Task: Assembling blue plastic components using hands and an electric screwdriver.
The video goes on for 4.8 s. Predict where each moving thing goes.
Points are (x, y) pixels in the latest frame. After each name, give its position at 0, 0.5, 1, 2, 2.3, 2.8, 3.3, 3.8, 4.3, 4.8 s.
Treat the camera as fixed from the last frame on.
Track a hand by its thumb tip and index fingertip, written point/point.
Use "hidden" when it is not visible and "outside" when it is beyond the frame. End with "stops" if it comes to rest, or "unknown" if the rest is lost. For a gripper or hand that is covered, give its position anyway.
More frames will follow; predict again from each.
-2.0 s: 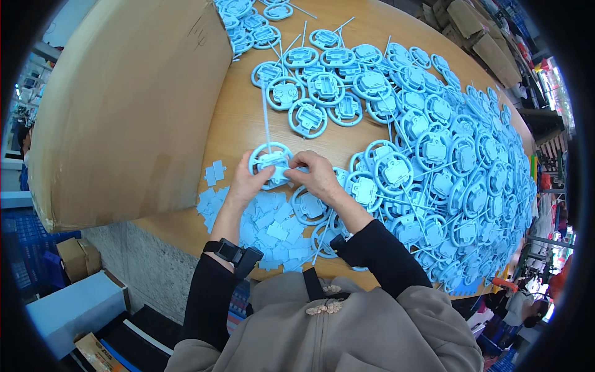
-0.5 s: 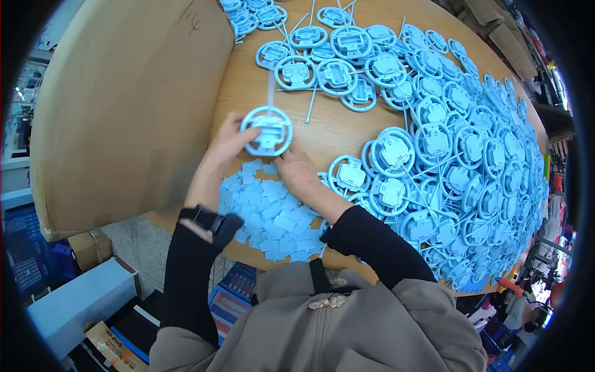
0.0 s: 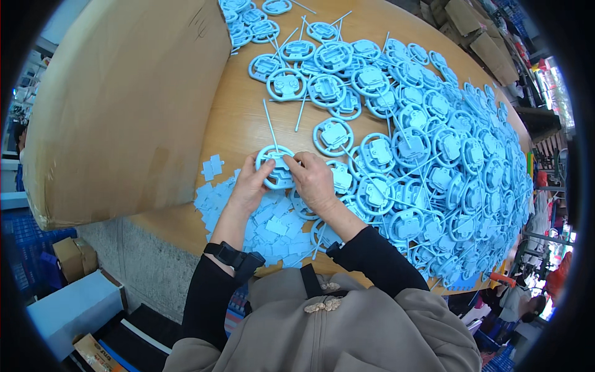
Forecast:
blue plastic steering wheel with rod: (276, 167) (324, 158) (411, 139) hidden hidden hidden hidden hidden hidden hidden
blue plastic steering wheel with rod: (326, 90) (326, 90) (326, 90) (223, 169) (230, 162) (287, 148) (404, 142) hidden hidden hidden
blue plastic steering wheel with rod: (286, 85) (286, 85) (286, 85) (286, 85) (286, 85) (286, 85) (286, 85) (286, 85) (285, 93) (237, 152)
blue plastic steering wheel with rod: (345, 103) (345, 103) (345, 103) (345, 103) (345, 103) (345, 103) (345, 103) (345, 103) (338, 106) (334, 122)
small blue plastic cover plate: (284, 167) (323, 166) (407, 145) hidden hidden hidden hidden hidden hidden hidden
left hand: (270, 160)/(268, 152) (318, 159)/(306, 140) (366, 134)/(352, 107) (222, 162)/(216, 159) (227, 158)/(222, 154) (285, 157)/(273, 147) (391, 147)/(395, 119) (343, 122)/(335, 107) (291, 115)/(282, 86) (221, 154)/(234, 143)
right hand: (294, 172)/(287, 159) (331, 161)/(328, 160) (419, 155)/(418, 153) (267, 199)/(270, 191) (270, 196)/(272, 187) (296, 155)/(296, 159) (408, 150)/(405, 148) (497, 167)/(490, 158) (320, 129)/(327, 109) (294, 177)/(290, 162)

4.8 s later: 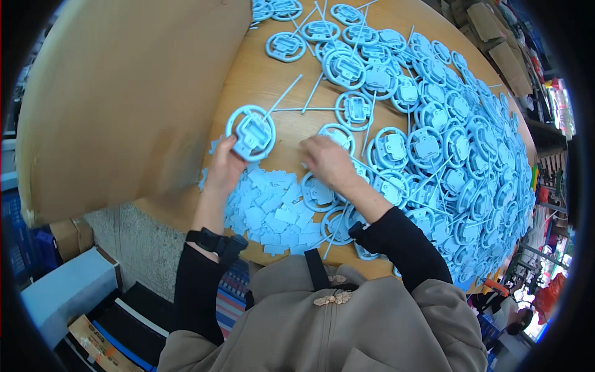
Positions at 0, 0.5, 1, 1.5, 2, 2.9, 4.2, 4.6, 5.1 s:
blue plastic steering wheel with rod: (251, 133) (250, 176) (312, 166) (345, 160) (353, 164) hidden hidden hidden hidden
blue plastic steering wheel with rod: (354, 110) (354, 110) (354, 110) (354, 110) (354, 110) (355, 119) (234, 208) (265, 192) (269, 186)
small blue plastic cover plate: hidden (290, 174) (311, 167) (342, 165) (349, 171) hidden hidden hidden hidden
small blue plastic cover plate: hidden hidden hidden hidden hidden hidden hidden (277, 200) (273, 188)
left hand: (234, 134)/(248, 123) (240, 179)/(241, 162) (311, 175)/(299, 153) (341, 168)/(335, 143) (351, 175)/(351, 148) (352, 116)/(335, 99) (231, 207)/(227, 196) (261, 194)/(257, 181) (270, 190)/(264, 172)
right hand: (309, 164)/(306, 148) (302, 177)/(302, 173) (323, 167)/(335, 156) (355, 165)/(350, 153) (362, 174)/(358, 157) (350, 154)/(364, 129) (281, 201)/(277, 192) (286, 205)/(284, 197) (286, 190)/(293, 168)

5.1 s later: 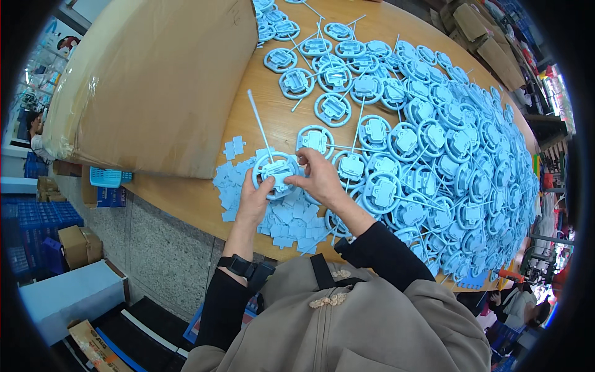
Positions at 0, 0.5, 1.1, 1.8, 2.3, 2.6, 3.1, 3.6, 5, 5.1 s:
blue plastic steering wheel with rod: (276, 175) (345, 150) hidden hidden hidden hidden hidden hidden hidden hidden
blue plastic steering wheel with rod: (333, 109) (333, 109) (337, 116) (308, 150) (331, 157) (386, 141) hidden hidden hidden hidden
blue plastic steering wheel with rod: (297, 83) (297, 83) (297, 83) (297, 83) (297, 83) (297, 83) (288, 87) (259, 125) (422, 124) (439, 123)
small blue plastic cover plate: (280, 179) (344, 154) hidden hidden hidden hidden hidden hidden hidden hidden
small blue plastic cover plate: hidden hidden hidden (310, 166) (325, 165) (379, 148) hidden hidden hidden hidden
left hand: (277, 178)/(271, 166) (325, 157)/(314, 139) (339, 120)/(322, 107) (301, 155)/(298, 142) (328, 169)/(321, 148) (362, 153)/(354, 130) (298, 100)/(291, 68) (269, 128)/(252, 111) (334, 117)/(319, 110) (333, 110)/(316, 102)
right hand: (291, 180)/(297, 161) (363, 157)/(363, 155) (301, 191)/(301, 181) (320, 169)/(320, 162) (335, 163)/(337, 160) (394, 158)/(398, 154) (319, 176)/(320, 159) (283, 180)/(283, 172) (431, 144)/(429, 138) (435, 144)/(432, 137)

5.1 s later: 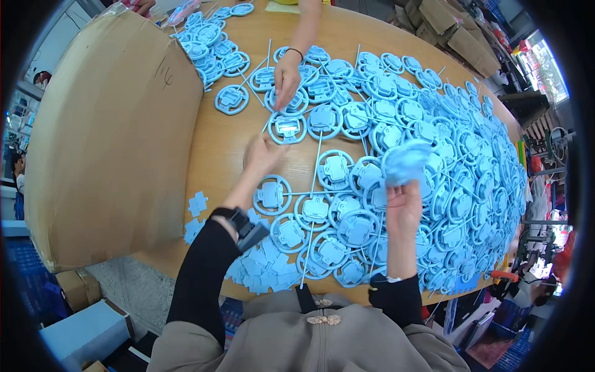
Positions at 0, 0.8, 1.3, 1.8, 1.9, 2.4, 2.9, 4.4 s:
blue plastic steering wheel with rod: (287, 126) (226, 217) (222, 241) (212, 239) (228, 236) (322, 246) (461, 214) hidden
left hand: (293, 151)/(276, 142) (233, 222)/(224, 211) (235, 254)/(224, 244) (215, 249)/(207, 232) (223, 243)/(215, 220) (310, 235)/(312, 213) (457, 204)/(454, 192) (447, 288)/(456, 278)
right hand: (404, 179)/(401, 170) (256, 129)/(257, 124) (219, 104)/(218, 98) (229, 133)/(231, 130) (292, 158)/(294, 157) (430, 330)/(429, 330) (447, 310)/(445, 310) (501, 275)/(499, 274)

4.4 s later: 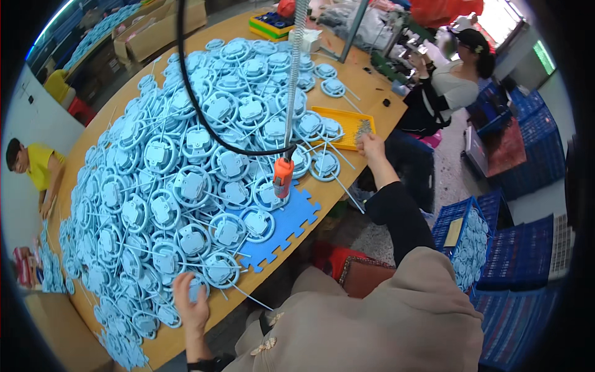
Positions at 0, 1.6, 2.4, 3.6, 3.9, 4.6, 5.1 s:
left hand: (199, 291)/(188, 278) (260, 255)/(257, 253) (208, 278)/(206, 276) (274, 358)/(273, 361) (235, 335)/(235, 340) (264, 266)/(255, 259) (244, 296)/(235, 293)
right hand: (357, 136)/(354, 138) (294, 256)/(287, 249) (298, 261)/(291, 254) (285, 254)/(265, 248) (281, 254)/(261, 248) (272, 264)/(253, 257) (281, 260)/(261, 255)

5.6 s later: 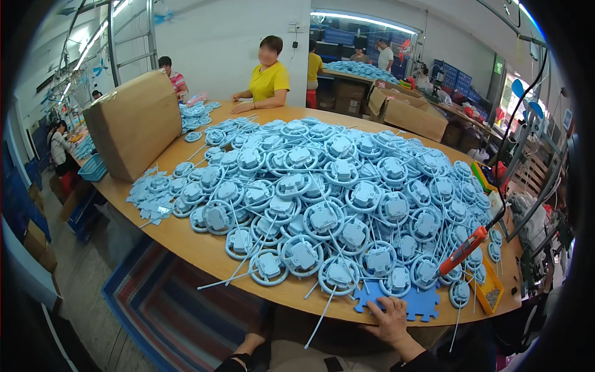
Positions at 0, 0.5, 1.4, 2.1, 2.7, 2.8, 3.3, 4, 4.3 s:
heap of blue plastic steering wheels: (330, 195) (330, 195) (330, 195) (330, 195) (325, 178) (326, 179) (342, 198) (359, 210) (365, 201)
left hand: (273, 327)/(269, 318) (244, 347)/(238, 344) (267, 333)/(257, 323) (330, 354)/(338, 337) (346, 271)/(336, 225) (345, 266)/(336, 221) (334, 254)/(330, 214) (353, 271)/(369, 239) (359, 252)/(373, 230)
right hand: (367, 328)/(372, 306) (364, 328)/(370, 305) (363, 326)/(373, 303) (382, 301)/(397, 274) (369, 239)/(386, 208) (367, 233)/(386, 204) (361, 237)/(377, 207) (375, 275)/(380, 251) (379, 259)/(383, 234)

